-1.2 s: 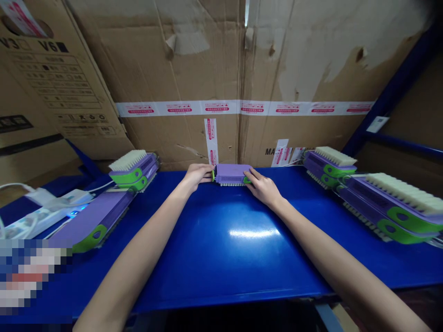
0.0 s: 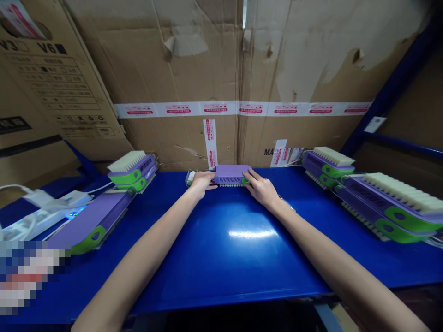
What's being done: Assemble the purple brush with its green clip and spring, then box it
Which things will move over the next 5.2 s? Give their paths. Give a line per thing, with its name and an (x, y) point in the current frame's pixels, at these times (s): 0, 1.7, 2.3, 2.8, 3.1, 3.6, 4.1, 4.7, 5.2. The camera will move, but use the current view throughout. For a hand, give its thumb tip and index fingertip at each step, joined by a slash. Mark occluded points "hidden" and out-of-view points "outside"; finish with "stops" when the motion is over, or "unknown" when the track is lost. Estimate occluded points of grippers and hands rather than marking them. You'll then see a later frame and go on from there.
small white end piece: (191, 177) (176, 168) (196, 172) (214, 175) (214, 176) (213, 176) (218, 179) stops
clear plastic cover: (190, 178) (182, 176) (179, 178) (176, 181) stops
left hand: (217, 173)/(218, 174) (182, 166)/(180, 169) (183, 164)/(179, 161) (218, 169)/(214, 168) (219, 171)/(215, 169) (220, 172)/(215, 169) (223, 190)/(220, 171) stops
right hand: (246, 183)/(243, 174) (241, 185)/(244, 174) (242, 186)/(244, 174) (246, 186)/(242, 165) (245, 186)/(243, 164) (244, 186)/(243, 165) stops

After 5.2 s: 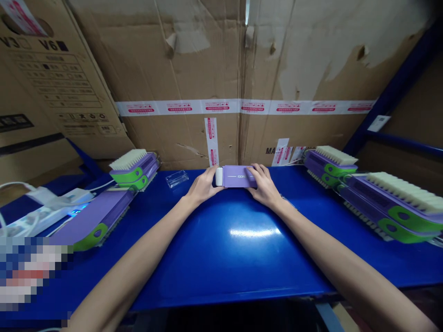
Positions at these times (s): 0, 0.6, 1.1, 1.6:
small white end piece: (219, 176) (221, 175) (226, 169) (224, 172)
left hand: (225, 187)/(222, 167) (227, 186)/(223, 165) (190, 147)/(192, 149) (186, 172)/(177, 176)

